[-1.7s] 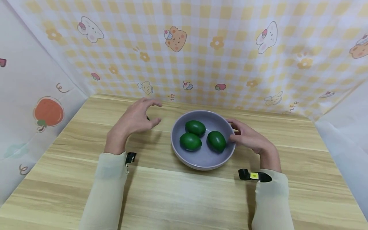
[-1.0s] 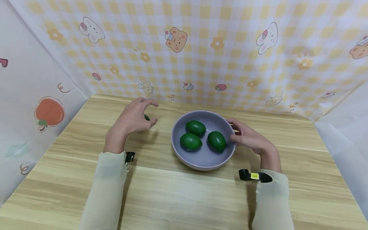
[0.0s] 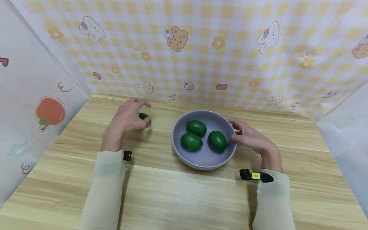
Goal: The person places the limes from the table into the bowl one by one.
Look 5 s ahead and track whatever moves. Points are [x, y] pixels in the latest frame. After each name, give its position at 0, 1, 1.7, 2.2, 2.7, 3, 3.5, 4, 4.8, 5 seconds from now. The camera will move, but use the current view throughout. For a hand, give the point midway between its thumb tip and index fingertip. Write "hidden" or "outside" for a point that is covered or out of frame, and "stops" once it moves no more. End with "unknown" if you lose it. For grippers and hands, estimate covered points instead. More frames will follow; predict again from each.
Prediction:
green lime: [143, 119] [143, 119] [143, 119] [144, 119] [145, 118] [144, 117] [145, 113] [147, 112] [149, 112] [150, 112]
left hand: [147, 113] [142, 116] [143, 119] [143, 120] [145, 119] [144, 117] [146, 113] [148, 112] stops

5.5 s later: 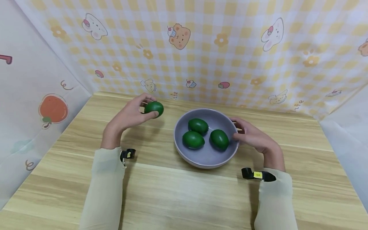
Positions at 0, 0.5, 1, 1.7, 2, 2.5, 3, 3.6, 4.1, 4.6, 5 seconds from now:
green lime: [154, 109] [156, 109] [157, 109] [159, 107] [161, 107] [163, 108] [165, 108] [169, 109] [171, 109] [172, 108] [174, 108]
left hand: [154, 108] [156, 107] [156, 107] [160, 107] [161, 106] [164, 107] [166, 107] [170, 108] [173, 108] [174, 107] [176, 107]

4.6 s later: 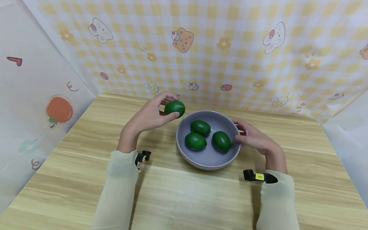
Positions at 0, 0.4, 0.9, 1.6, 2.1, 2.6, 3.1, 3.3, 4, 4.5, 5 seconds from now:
green lime: [175, 109] [177, 109] [182, 111] [188, 113] [189, 113] [191, 114] [194, 114] [197, 116] [204, 120] [205, 121] [207, 123]
left hand: [177, 108] [179, 108] [185, 109] [190, 111] [192, 111] [194, 112] [196, 113] [199, 114] [207, 120] [208, 121] [211, 125]

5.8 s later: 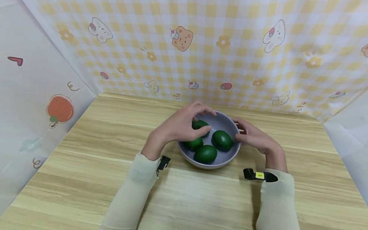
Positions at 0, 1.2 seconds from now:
left hand: [211, 123] [203, 114]

